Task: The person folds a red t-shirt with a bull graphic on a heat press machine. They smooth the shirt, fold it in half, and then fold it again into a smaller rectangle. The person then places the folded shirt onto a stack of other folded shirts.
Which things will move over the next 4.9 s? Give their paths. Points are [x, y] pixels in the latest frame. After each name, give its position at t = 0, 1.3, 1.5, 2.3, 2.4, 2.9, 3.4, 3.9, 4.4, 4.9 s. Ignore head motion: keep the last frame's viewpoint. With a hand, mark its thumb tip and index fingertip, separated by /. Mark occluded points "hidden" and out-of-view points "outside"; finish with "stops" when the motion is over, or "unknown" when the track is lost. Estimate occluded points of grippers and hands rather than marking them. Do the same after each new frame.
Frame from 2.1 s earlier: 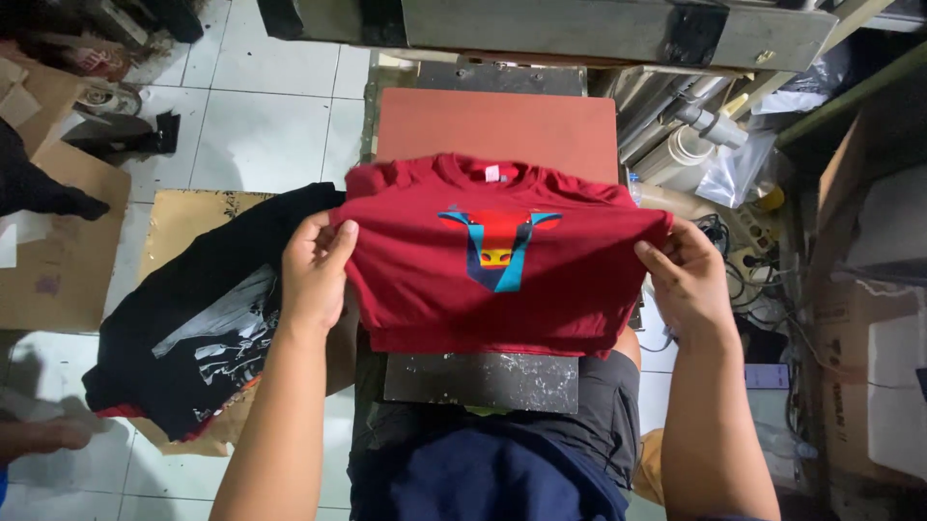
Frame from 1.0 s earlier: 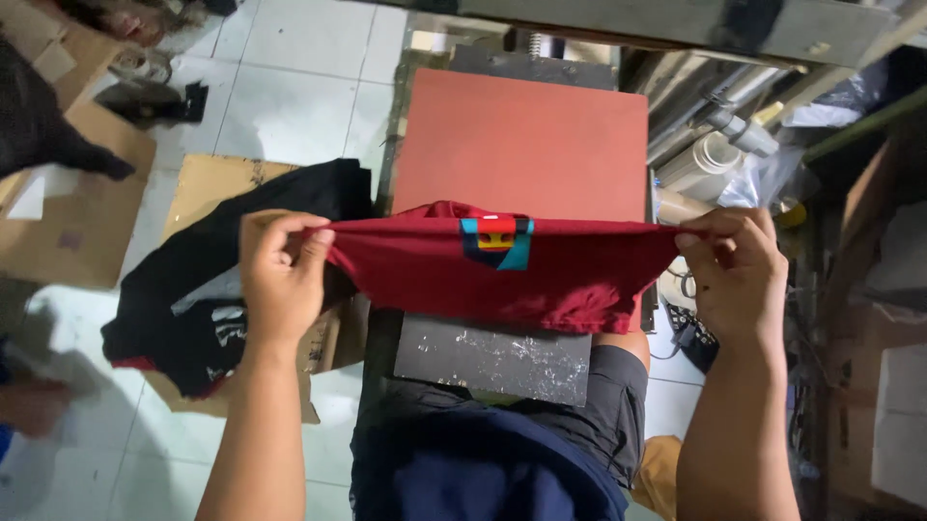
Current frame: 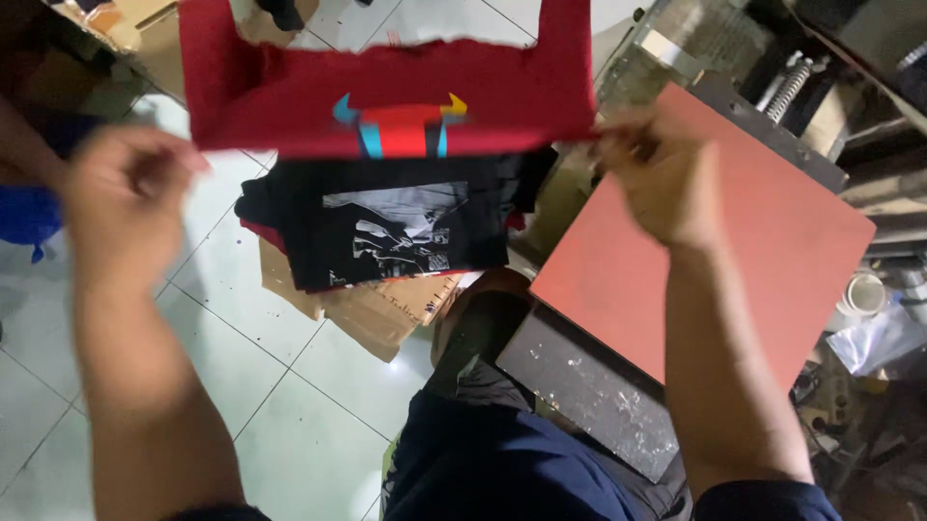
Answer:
red t-shirt with bull graphic: [394, 104] [397, 201] [398, 198] [397, 192] [395, 195] [391, 186] [360, 219] [780, 299] [729, 268] [754, 275]
stack of folded black and red t-shirts: [394, 217] [394, 217] [394, 217] [400, 271] [401, 273] [378, 252] [359, 259] [775, 342] [669, 329] [692, 340]
left hand: [195, 150]/[186, 153] [286, 293]/[288, 284] [297, 300]/[299, 291] [394, 287]/[379, 257] [397, 290]/[380, 259] [316, 266]/[323, 234] [188, 217]/[148, 196] [607, 215]/[600, 175] [584, 264]/[603, 262] [638, 294]/[655, 283]
right hand: [603, 144]/[603, 127] [527, 261]/[527, 256] [509, 266]/[519, 255] [456, 253]/[446, 243] [455, 251]/[449, 247] [449, 238]/[440, 222] [546, 243]/[530, 218] outside [745, 392]/[756, 377] [744, 380]/[773, 365]

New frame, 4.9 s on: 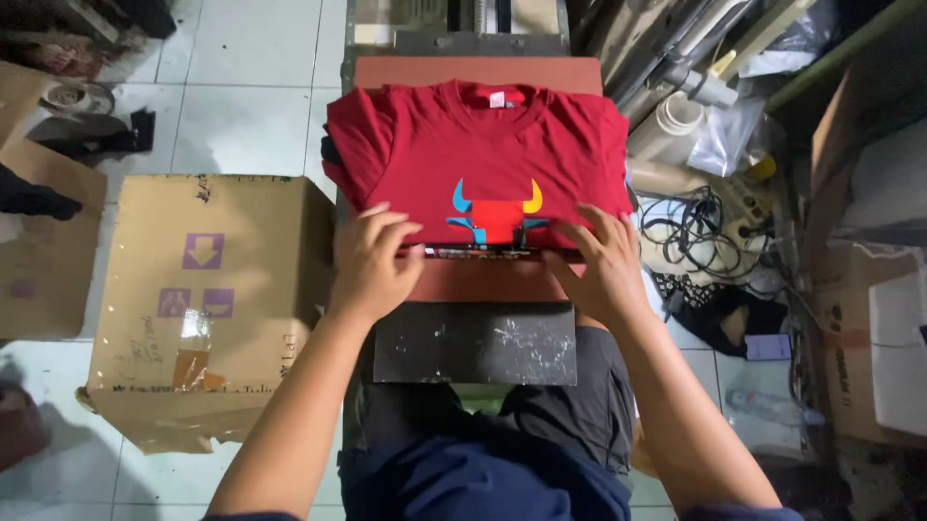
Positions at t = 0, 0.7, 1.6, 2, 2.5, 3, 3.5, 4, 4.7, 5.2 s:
red t-shirt with bull graphic: [487, 169] [484, 164] [483, 157] [483, 159] [482, 154] [480, 151] [482, 165] stops
stack of folded black and red t-shirts: [485, 253] [481, 250] [479, 237] [482, 238] [477, 237] [477, 235] [474, 249] stops
left hand: [415, 247]/[418, 230] [435, 237]/[437, 233] [445, 214]/[430, 215] [449, 234]/[442, 220] [443, 229]/[439, 216] [446, 221]/[437, 211] [472, 236]/[465, 217] [465, 240]/[463, 227] [470, 212]/[459, 168] [470, 214]/[454, 165]
right hand: [551, 256]/[561, 229] [524, 238]/[526, 228] [517, 245]/[521, 211] [525, 222]/[524, 205] [516, 247]/[516, 219] [522, 223]/[521, 205] [481, 234]/[477, 209] [507, 236]/[515, 198] [520, 204]/[539, 164] [509, 184]/[531, 147]

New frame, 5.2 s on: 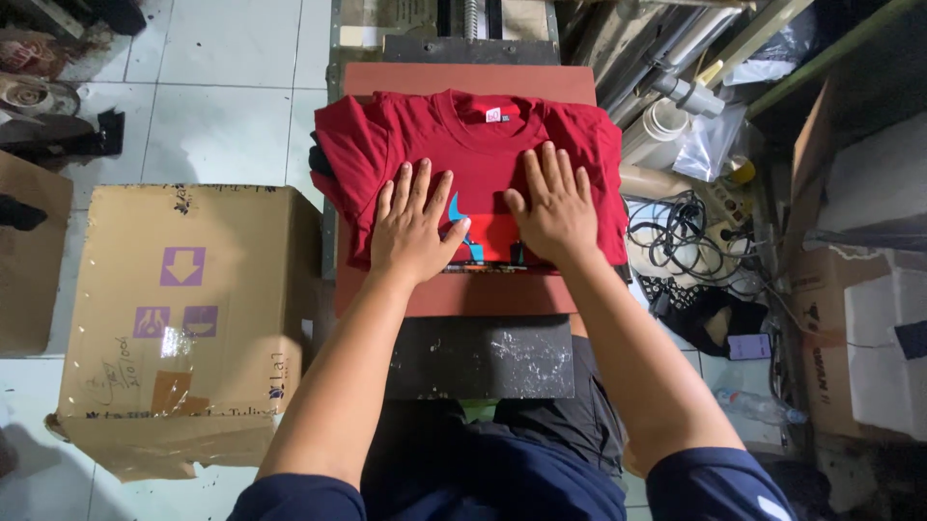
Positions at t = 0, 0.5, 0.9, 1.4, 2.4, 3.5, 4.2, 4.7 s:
stack of folded black and red t-shirts: [485, 268] [485, 268] [485, 268] [460, 258] [478, 257] [480, 248] [482, 258] [473, 255]
left hand: [467, 223]/[450, 173] [432, 254]/[417, 214] [417, 274]/[411, 235] [396, 252]/[397, 241] [446, 239]/[444, 232] [467, 252]/[451, 226] [382, 244]/[394, 236] [440, 248]/[443, 229]
right hand: [507, 192]/[528, 154] [509, 250]/[518, 200] [505, 275]/[504, 232] [521, 253]/[525, 247] [519, 259]/[524, 245] [501, 241]/[500, 231] [576, 258]/[568, 229] [495, 271]/[497, 233]

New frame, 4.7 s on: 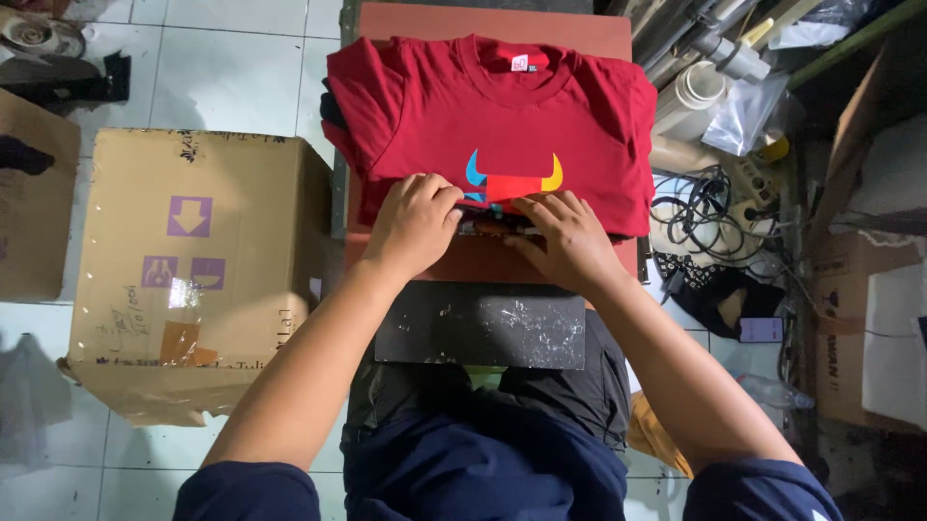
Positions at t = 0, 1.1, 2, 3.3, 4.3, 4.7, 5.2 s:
left hand: [454, 215]/[458, 194] [460, 235]/[458, 204] [466, 177]/[444, 120] [395, 198]/[354, 183] [396, 170]/[352, 160] [397, 165]/[335, 145] [390, 166]/[353, 174]
right hand: [511, 241]/[516, 201] [528, 234]/[534, 211] [539, 153]/[571, 110] [593, 200]/[647, 164] [588, 207]/[640, 180] [578, 185]/[627, 161] [581, 190]/[634, 159]

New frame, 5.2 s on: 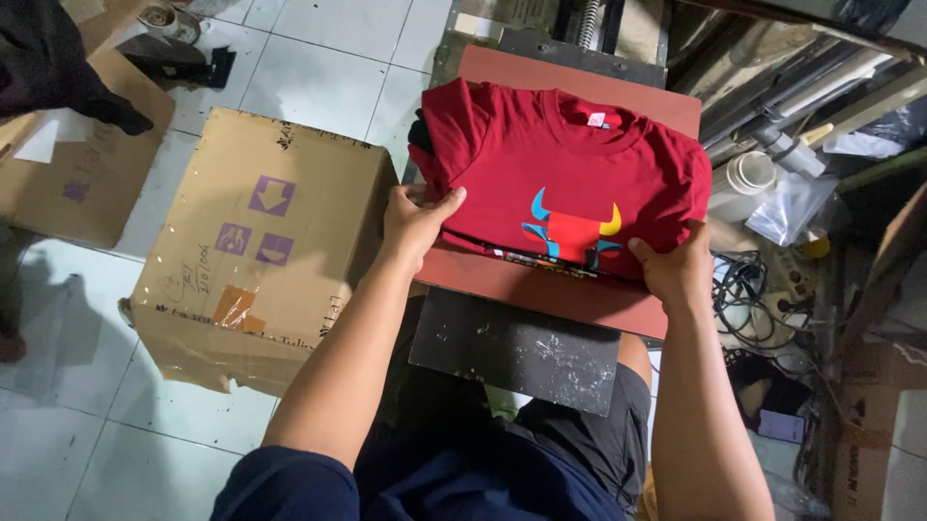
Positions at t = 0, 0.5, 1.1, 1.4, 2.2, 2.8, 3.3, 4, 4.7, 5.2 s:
stack of folded black and red t-shirts: [539, 263] [546, 264] [546, 268] [545, 268] [552, 258] [553, 255] [553, 257] [557, 265] stops
left hand: [463, 189]/[424, 190] [479, 186]/[436, 182] [467, 189]/[431, 174] [460, 200]/[416, 166] [516, 250]/[513, 240] [518, 247]/[514, 239] [512, 247]/[514, 232] [452, 210]/[426, 203] [477, 200]/[445, 189] [473, 194]/[445, 188]
right hand: [632, 243]/[685, 224] [641, 223]/[691, 220] [636, 232]/[686, 220] [645, 251]/[703, 221] [564, 271]/[575, 249] [568, 263]/[574, 250] [572, 256]/[575, 242] [637, 253]/[683, 243] [635, 237]/[669, 232] [633, 228]/[676, 227]

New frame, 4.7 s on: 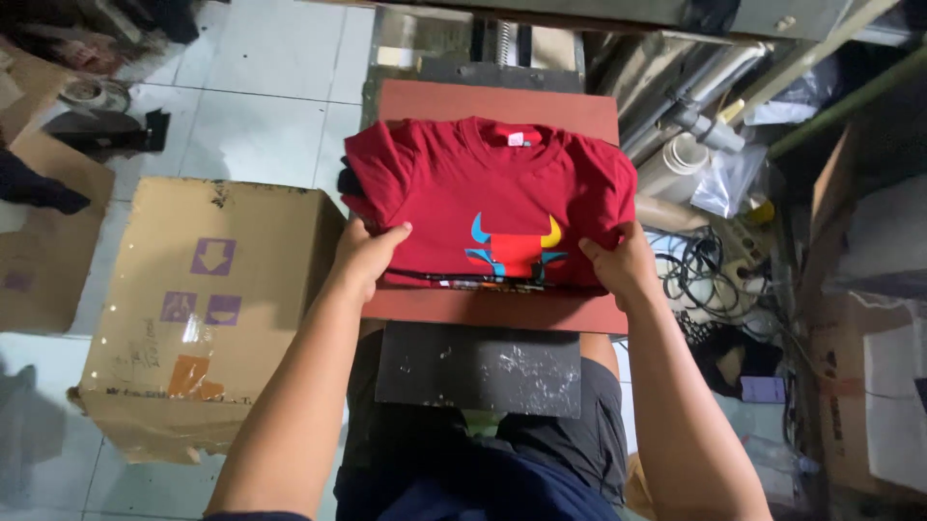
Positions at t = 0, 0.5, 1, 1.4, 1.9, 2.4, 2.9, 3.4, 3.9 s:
red t-shirt with bull graphic: [501, 203] [501, 200] [500, 214] [420, 268] [118, 247] [179, 243] [196, 236] [190, 235] [103, 249]
stack of folded black and red t-shirts: [490, 284] [490, 283] [485, 289] [401, 355] [106, 336] [197, 310] [193, 289] stops
left hand: [415, 228]/[385, 220] [411, 222]/[386, 219] [402, 205]/[375, 203] [286, 285]/[284, 299] outside [169, 326]/[141, 307] [186, 314]/[183, 310] [150, 317]/[150, 311] outside
right hand: [574, 240]/[607, 229] [569, 232]/[613, 224] [597, 224]/[628, 213] [546, 253]/[566, 238] [248, 184]/[280, 152] [288, 271]/[281, 243] [294, 283]/[284, 261] [279, 266]/[285, 266] [178, 216]/[185, 214]

